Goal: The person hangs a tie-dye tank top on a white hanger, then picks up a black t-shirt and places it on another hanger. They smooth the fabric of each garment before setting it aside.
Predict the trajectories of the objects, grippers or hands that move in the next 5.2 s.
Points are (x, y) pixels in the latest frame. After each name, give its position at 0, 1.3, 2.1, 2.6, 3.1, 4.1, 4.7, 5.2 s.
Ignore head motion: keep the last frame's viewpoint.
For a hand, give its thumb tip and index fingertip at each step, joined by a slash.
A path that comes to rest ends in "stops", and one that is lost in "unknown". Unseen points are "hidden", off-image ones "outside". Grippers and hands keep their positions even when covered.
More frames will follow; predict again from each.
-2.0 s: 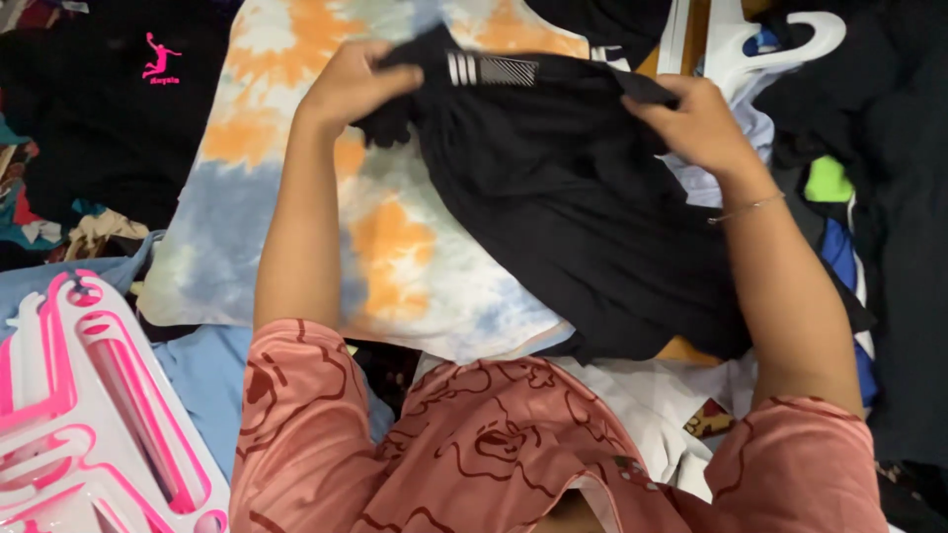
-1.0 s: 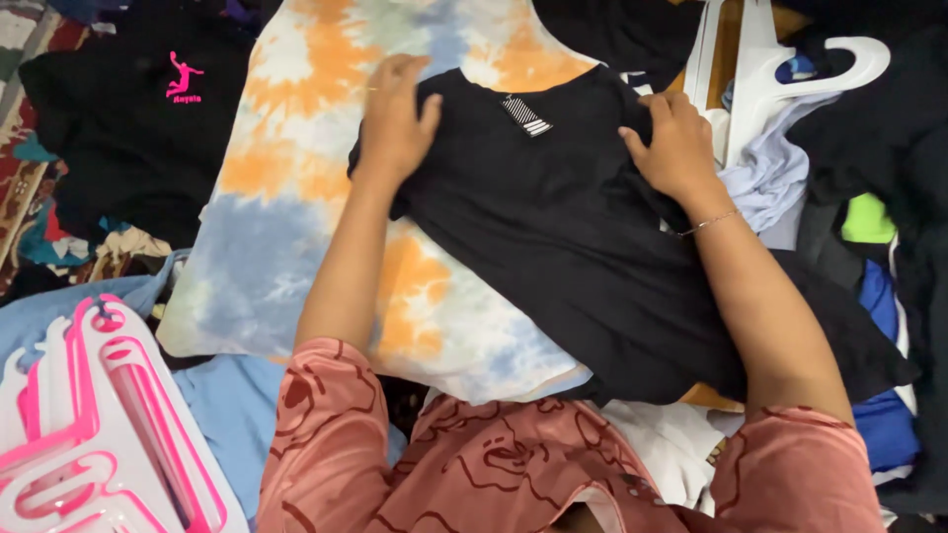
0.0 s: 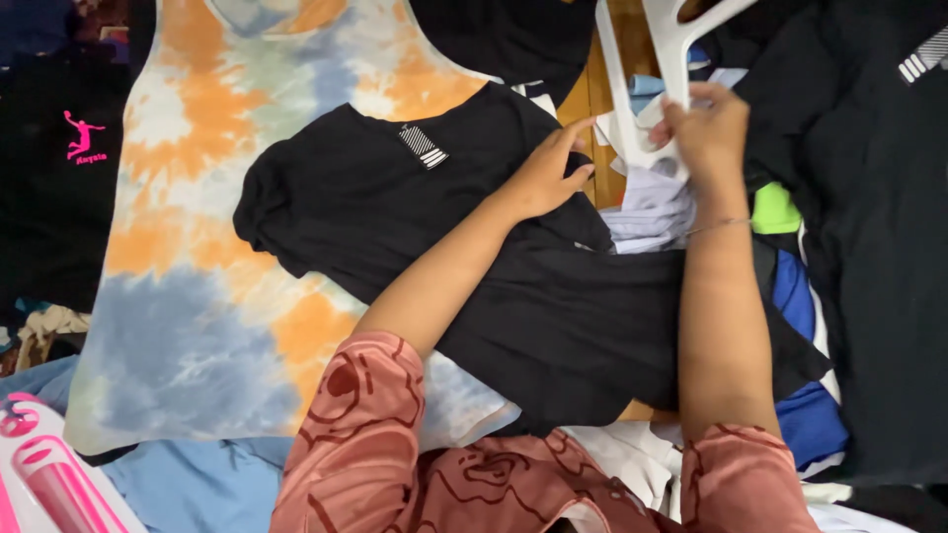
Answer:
plain black t-shirt: (511, 274) (511, 274) (511, 274) (511, 274) (490, 252) (485, 245) (477, 246) (475, 255)
white plastic hanger: (667, 37) (748, 73) (587, 96) (535, 75) (386, 3) (432, 49) (412, 51) (322, 77)
left hand: (591, 167)/(594, 117) (591, 150)/(588, 121) (505, 92)/(505, 55) (509, 99)/(518, 63) (440, 148)/(440, 124) (333, 132)/(333, 97) (329, 116)/(330, 87) (338, 113)/(339, 80)
right hand: (667, 108)/(677, 95) (825, 125)/(826, 115) (639, 122)/(670, 71) (594, 139)/(634, 47) (515, 66)/outside (544, 118)/(551, 38) (527, 122)/(537, 52) (470, 141)/(475, 65)

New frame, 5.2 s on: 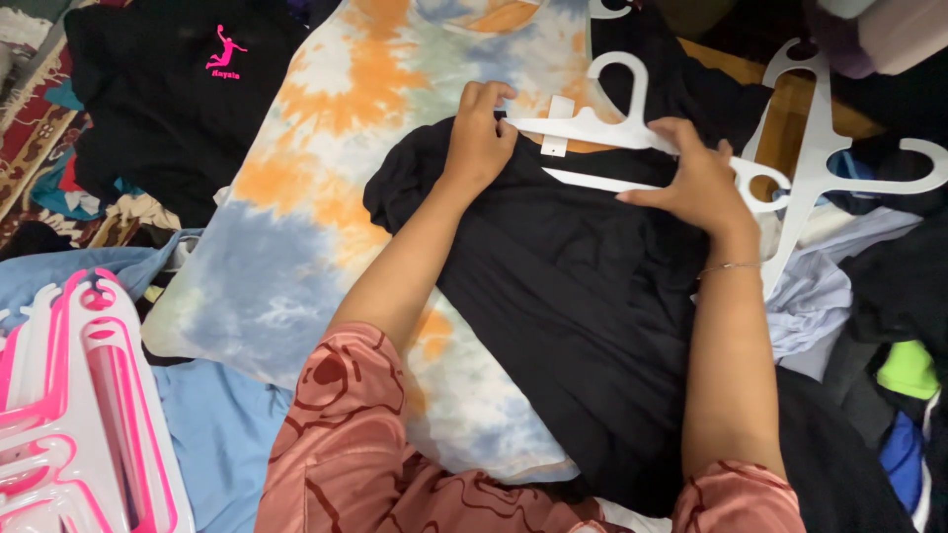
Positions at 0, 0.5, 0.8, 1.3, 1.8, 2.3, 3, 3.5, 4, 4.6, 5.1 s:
plain black t-shirt: (578, 303) (573, 302) (574, 304) (572, 307) (579, 308) (566, 306) (555, 302) (580, 296) stops
white plastic hanger: (622, 141) (585, 139) (597, 138) (587, 139) (578, 137) (561, 141) (549, 107) (548, 115) (555, 121) (559, 134) (555, 133)
left hand: (496, 126)/(514, 98) (502, 124)/(525, 98) (489, 109)/(502, 83) (513, 100)/(514, 101) (515, 88)/(517, 86) (516, 130)/(528, 92) (501, 115)/(498, 79) (499, 127)/(496, 88) (499, 129)/(505, 97) (505, 144)/(513, 113) (502, 136)/(508, 103)
right hand: (622, 198)/(653, 128) (580, 204)/(611, 127) (597, 203)/(630, 125) (587, 206)/(618, 125) (572, 210)/(601, 125) (557, 211)/(588, 155) (576, 192)/(582, 180) (663, 163)/(662, 166) (716, 167)/(699, 168) (737, 152)/(729, 168) (641, 149)/(642, 153)

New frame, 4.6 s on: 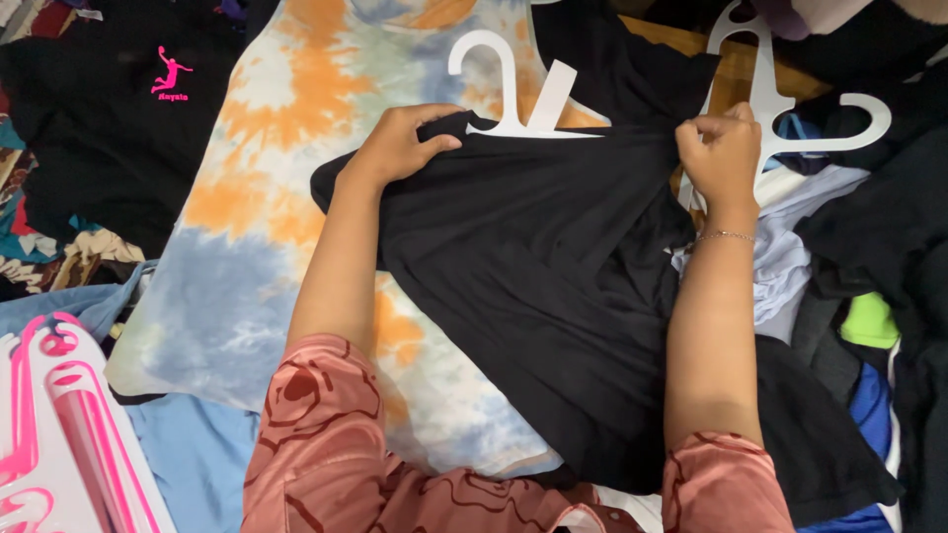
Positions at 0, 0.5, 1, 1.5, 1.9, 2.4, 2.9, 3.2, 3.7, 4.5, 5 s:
plain black t-shirt: (555, 281) (549, 285) (549, 290) (556, 281) (556, 282) (559, 282) (570, 280) (570, 285) (568, 285) (486, 197) (451, 165)
white plastic hanger: (512, 127) (506, 128) (524, 139) (568, 111) (560, 107) (560, 105) (562, 115) (562, 117) (561, 118) outside outside
left hand: (459, 144)/(464, 112) (455, 136)/(458, 102) (457, 111)/(465, 102) (438, 118)/(427, 113) (432, 118)/(422, 123) (435, 119)/(426, 121) (426, 102)/(432, 110) (419, 94)/(424, 108) (417, 94)/(422, 101) (267, 115)/(295, 116) (290, 108)/(229, 88)
right hand: (691, 127)/(685, 144) (593, 136)/(594, 139) (564, 153)/(563, 127) (603, 136)/(617, 89) (633, 178)/(663, 110) (645, 132)/(644, 112) (655, 98)/(659, 100) (638, 133)/(651, 91) (623, 197)/(645, 121) (533, 50)/outside (472, 45)/outside

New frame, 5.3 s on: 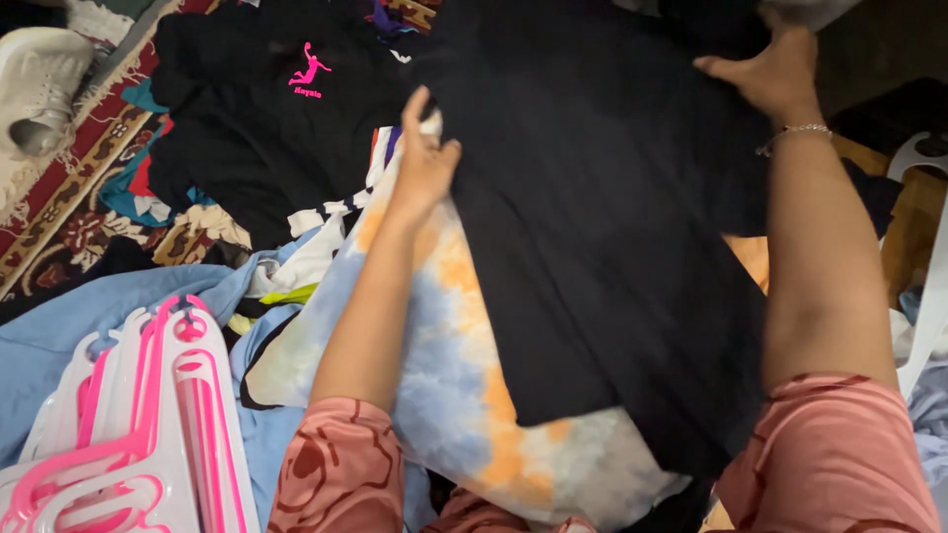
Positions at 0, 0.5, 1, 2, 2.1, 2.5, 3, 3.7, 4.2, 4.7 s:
plain black t-shirt: (607, 207) (589, 203) (599, 207) (577, 226) (573, 228) (551, 233) (540, 249) (543, 245) (543, 245) (549, 223)
left hand: (457, 144)/(428, 90) (441, 158)/(413, 129) (457, 171)/(424, 139) (401, 260)/(390, 248) (415, 288)/(400, 305) (372, 274)/(366, 295) (332, 293)/(337, 285) (532, 292)/(507, 260) (687, 270)/(697, 226) (720, 330)/(734, 280)
right hand: (694, 64)/(748, 7) (691, 71)/(739, 32) (715, 174)/(721, 144) (778, 340)/(828, 377) (766, 363)/(802, 390) (786, 370)/(797, 369) (754, 476)/(735, 437) (771, 350)/(757, 330) (769, 213)/(760, 190) (866, 134)/(888, 102)

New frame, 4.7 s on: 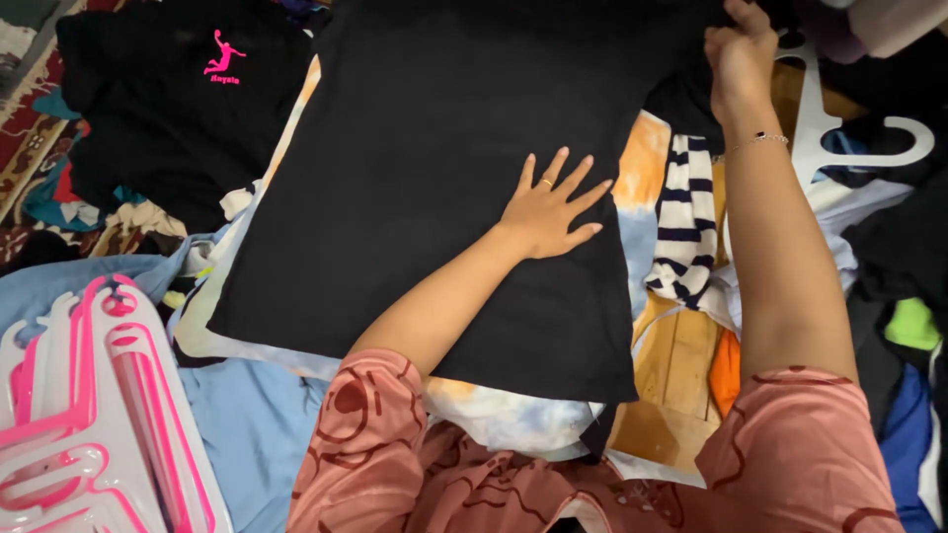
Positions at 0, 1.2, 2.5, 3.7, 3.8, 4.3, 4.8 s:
plain black t-shirt: (459, 170) (484, 190) (439, 149) stops
left hand: (600, 228)/(610, 183) (308, 61)/(322, 93) (397, 127)/(370, 88) (403, 229)/(352, 188) (422, 234)/(378, 189) (571, 291)/(594, 249) (778, 290)/(854, 266)
right hand: (711, 36)/(723, 3) (549, 159)/(566, 121) (557, 153)/(598, 116) (528, 335)/(537, 258) (525, 340)/(533, 263) (551, 371)/(572, 291) (867, 292)/(868, 278)

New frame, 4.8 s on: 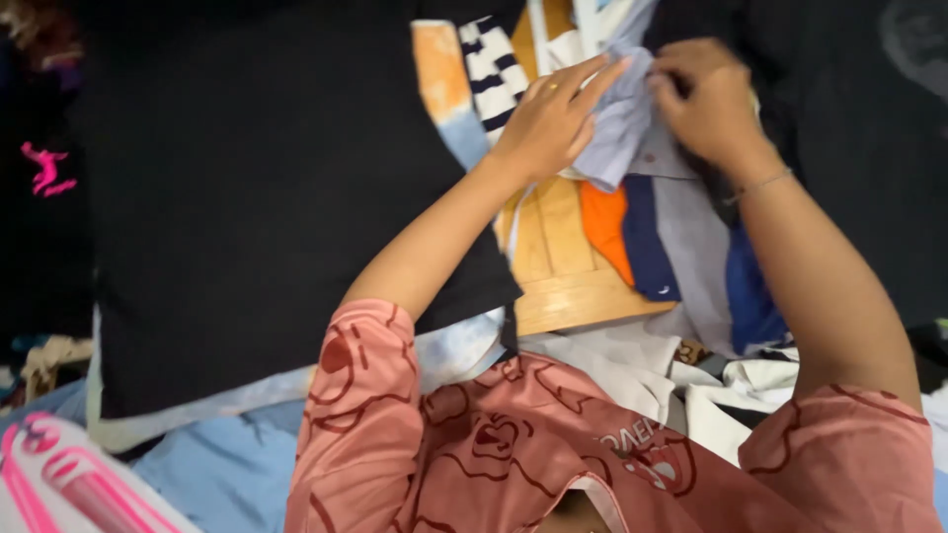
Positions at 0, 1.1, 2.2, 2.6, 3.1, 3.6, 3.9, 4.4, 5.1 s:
black t-shirt with striped tag: (829, 118) (829, 118) (810, 59) (792, 81) (874, 115) (890, 161) (893, 189) (873, 201) (769, 240)
left hand: (589, 121)/(622, 65) outside outside outside (801, 45)/(837, 21) (809, 91)/(832, 70) (817, 144)/(832, 88) (736, 181)/(724, 178) (596, 236)/(587, 232)
right hand: (655, 82)/(651, 70) outside outside outside outside outside outside outside (827, 216)/(815, 222)

